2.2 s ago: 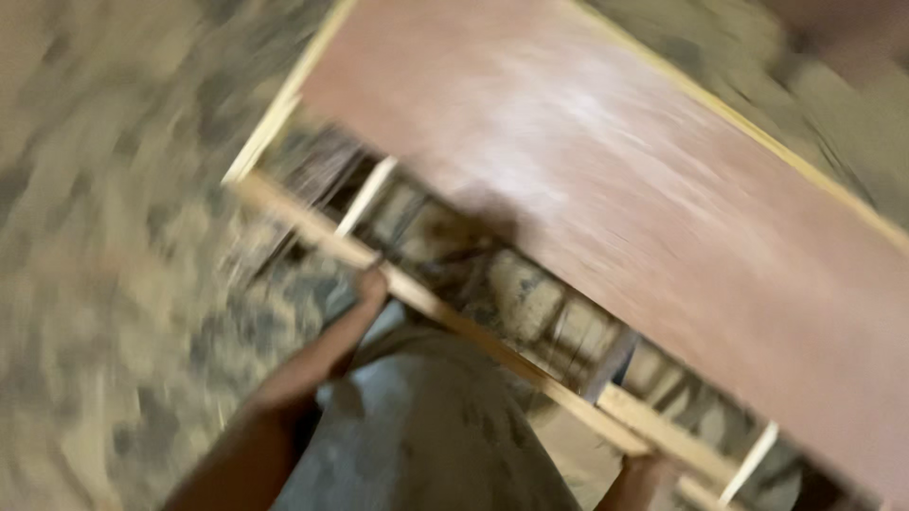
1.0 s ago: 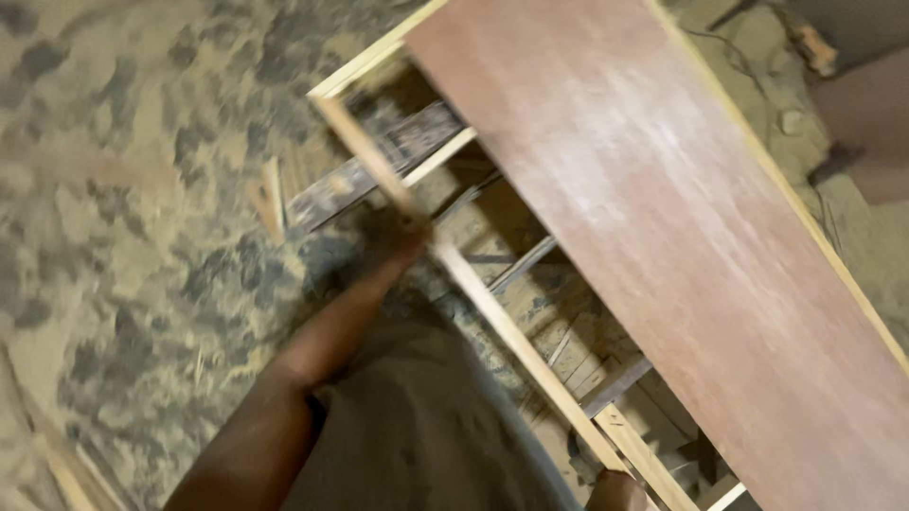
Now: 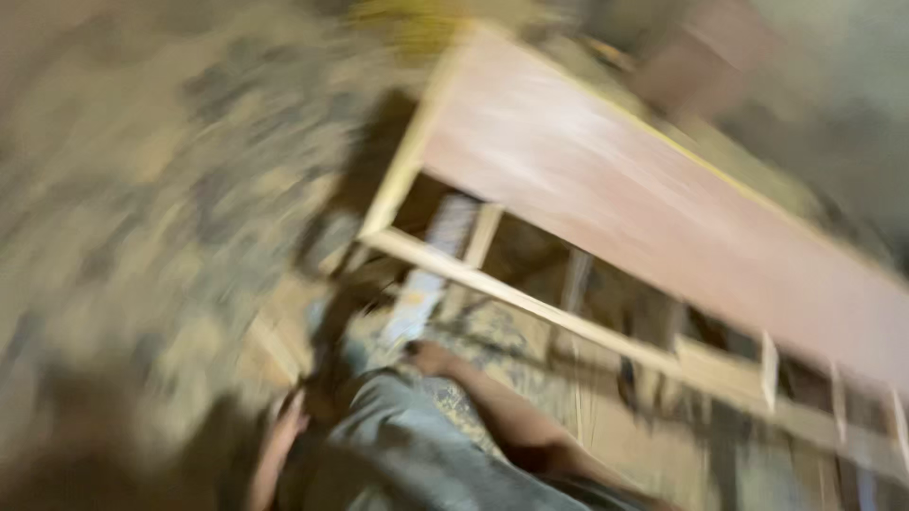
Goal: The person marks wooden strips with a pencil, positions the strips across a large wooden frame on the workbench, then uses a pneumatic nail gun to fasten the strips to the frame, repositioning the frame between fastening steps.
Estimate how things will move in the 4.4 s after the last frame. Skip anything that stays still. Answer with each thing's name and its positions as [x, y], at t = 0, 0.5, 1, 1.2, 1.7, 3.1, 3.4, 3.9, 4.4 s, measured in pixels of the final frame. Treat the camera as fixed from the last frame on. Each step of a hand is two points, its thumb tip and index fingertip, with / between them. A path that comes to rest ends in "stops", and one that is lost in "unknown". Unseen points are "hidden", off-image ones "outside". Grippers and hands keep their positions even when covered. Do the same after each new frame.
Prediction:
bunch of wooden strips: [277, 345] [277, 345] [277, 345] [277, 345] [277, 345] [172, 284] [303, 180] [514, 126] [523, 77]
short pale wooden strip with blue-grey side: [311, 326] [311, 326] [311, 326] [311, 326] [311, 326] hidden hidden [546, 161] hidden
right hand: [382, 357]/[390, 342] [377, 352]/[391, 389] [334, 340]/[350, 369] [285, 328]/[305, 345] [322, 336]/[328, 342] [184, 301]/[197, 291] [303, 194]/[310, 194] [527, 143]/[527, 163] outside

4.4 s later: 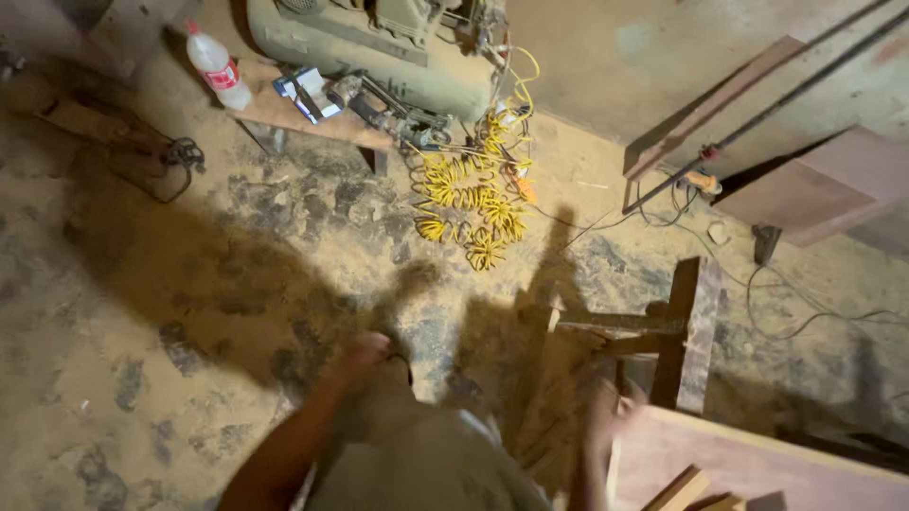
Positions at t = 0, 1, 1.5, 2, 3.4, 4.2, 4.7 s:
pneumatic nail gun: [372, 108] [372, 108] [383, 113] [418, 140] [414, 181] [457, 282] outside
yellow coiled air hose: [472, 202] [472, 202] [472, 202] [473, 197] [473, 225] [502, 199] [507, 244]
left hand: [402, 340]/[390, 331] [322, 207]/[328, 217] [336, 152]/[328, 150] [384, 130]/[381, 114] [342, 143]/[353, 152] [465, 191]/[469, 211] [531, 445]/[521, 463]
right hand: [608, 375]/[630, 371] [354, 116]/[364, 97] [376, 112]/[384, 111] [412, 127]/[410, 130] [434, 178]/[420, 183] [459, 285]/[444, 283] outside

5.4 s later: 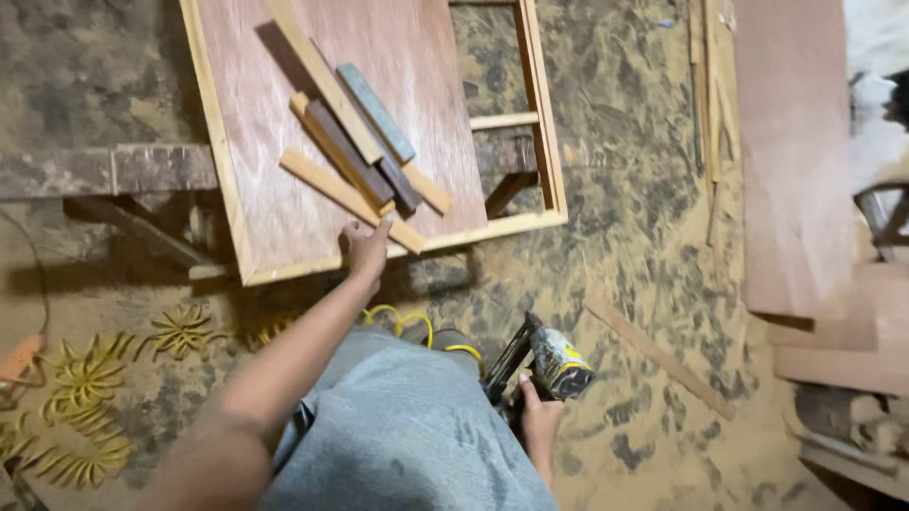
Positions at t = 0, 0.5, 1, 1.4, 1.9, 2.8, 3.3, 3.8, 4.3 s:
bunch of wooden strips: [345, 145] [322, 91] [308, 80] [301, 52] [314, 75] stops
short pale wooden strip with blue-grey side: [375, 112] [375, 112] [375, 112] [375, 112] [389, 101] [427, 163] [484, 220] [423, 293] [407, 364]
pneumatic nail gun: [540, 372] [585, 233] [599, 220] [597, 225] [589, 220] [586, 163] [566, 115] [524, 211] [425, 189]
yellow coiled air hose: [92, 397] [152, 358] [150, 370] [149, 348] [188, 296] [216, 327] [237, 342] [478, 256] [378, 318]
left hand: [391, 212]/[360, 216] [342, 115]/[295, 126] [427, 172]/[378, 139] [375, 145]/[340, 89] [418, 145]/[387, 125] [447, 192]/[425, 191] [487, 245]/[473, 234] [435, 330]/[416, 323] [430, 391]/[408, 388]
right hand: [524, 377]/[527, 380] [568, 253]/[574, 239] [584, 242]/[595, 222] [582, 245]/[588, 244] [575, 243]/[581, 226] [578, 184]/[577, 181] [553, 126]/[556, 121] [532, 204]/[539, 212] [413, 161]/[410, 180]

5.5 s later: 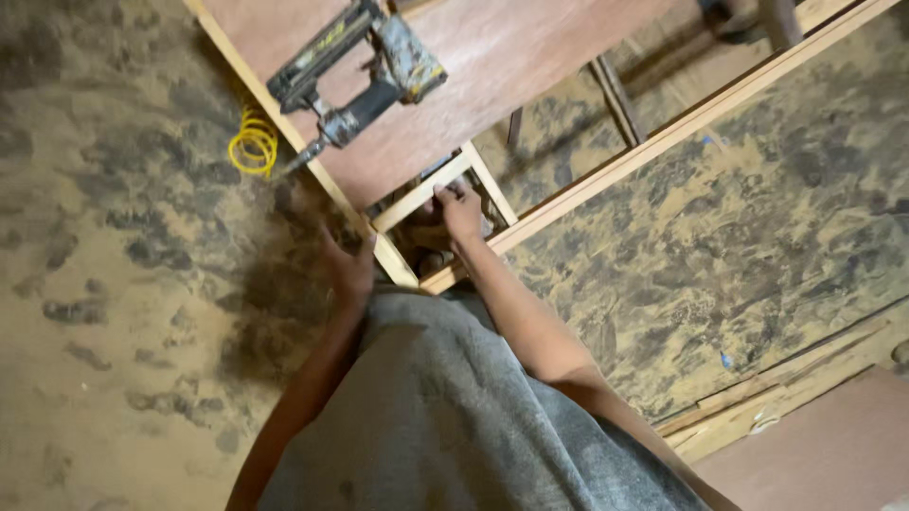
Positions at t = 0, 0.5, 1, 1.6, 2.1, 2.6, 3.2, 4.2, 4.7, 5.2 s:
short pale wooden strip with blue-grey side: [422, 193] [421, 190] [425, 191] [419, 191] [418, 192] [418, 192] [420, 186] [416, 190] [417, 190] [437, 182]
left hand: [373, 228]/[325, 206] [384, 229]/[366, 202] [380, 224]/[368, 203] [372, 225]/[364, 214] [370, 226]/[362, 218] [391, 251]/[381, 244] [382, 192]/[393, 180] [398, 196]/[405, 185] [400, 190]/[407, 183] [408, 191]/[415, 181]
right hand: [431, 176]/[427, 176] [436, 180]/[435, 177] [434, 179]/[431, 178] [449, 164]/[445, 164] [451, 168]/[448, 165] [452, 166]/[449, 161] [446, 156]/[443, 151] [445, 164]/[443, 159] [443, 164]/[443, 159] [380, 88]/[379, 98]

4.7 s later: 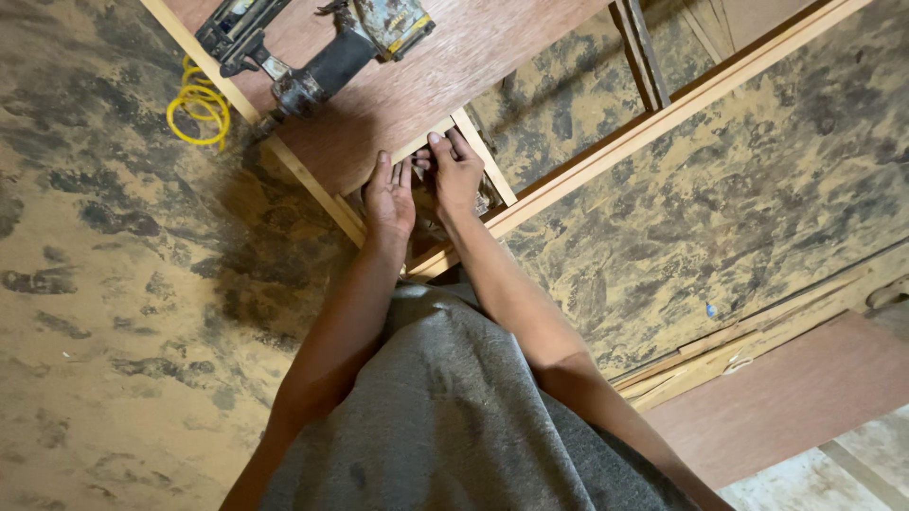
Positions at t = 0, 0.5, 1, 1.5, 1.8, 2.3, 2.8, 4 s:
short pale wooden strip with blue-grey side: [401, 153] [421, 142] [368, 177] [397, 162] stops
pneumatic nail gun: [315, 45] [318, 30] [494, 75] [560, 134] [543, 136] [533, 138] stops
yellow coiled air hose: [199, 109] [199, 109] [321, 216] [459, 267] stops
left hand: [380, 153]/[388, 142] [390, 154]/[397, 141] [395, 160]/[393, 135] [384, 167]/[358, 156] [385, 167]/[359, 158] [385, 170]/[358, 162] [382, 169]/[363, 161] [380, 168]/[375, 159]
right hand: [430, 125]/[429, 117] [346, 35]/[346, 46] [514, 85]/[507, 81] [581, 133]/[581, 139] [566, 130]/[537, 138] [559, 132]/[530, 143] stops

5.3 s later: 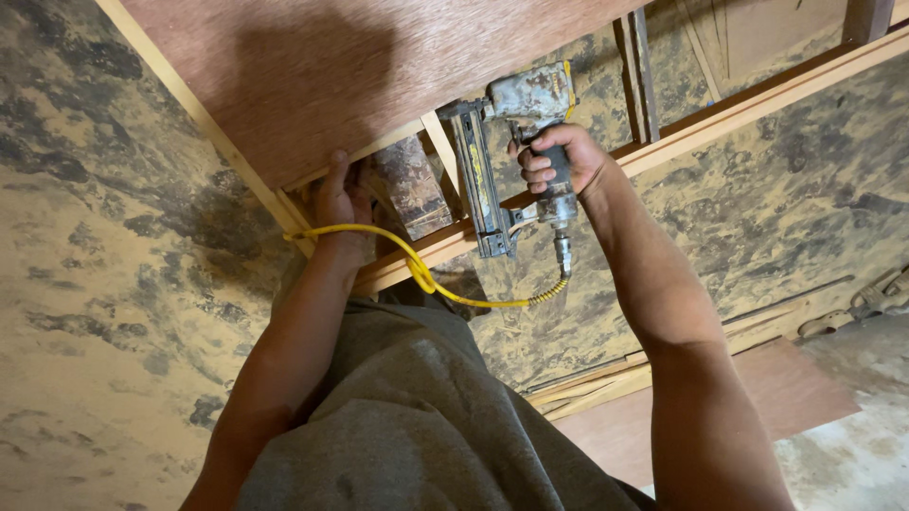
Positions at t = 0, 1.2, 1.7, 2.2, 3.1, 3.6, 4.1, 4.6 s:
pneumatic nail gun: [513, 146] [473, 202] [482, 195] [482, 184] [469, 204] [414, 265] [439, 276] [369, 254]
yellow coiled air hose: [419, 270] [359, 214] [458, 294] [351, 237] [214, 127] [320, 219] [287, 301] [238, 267]
left hand: [340, 155]/[334, 142] [397, 231]/[390, 213] [434, 303]/[431, 305] [426, 240]/[435, 209] [349, 136]/[371, 129] [302, 210]/[292, 192] [244, 239]/[241, 222] [262, 155]/[270, 139]
right hand: [542, 145]/[517, 152] [483, 227]/[466, 182] [491, 219]/[491, 184] [482, 212]/[485, 169] [479, 232]/[481, 197] [419, 295]/[403, 265] [462, 301]/[432, 265] [393, 261]/[363, 245]

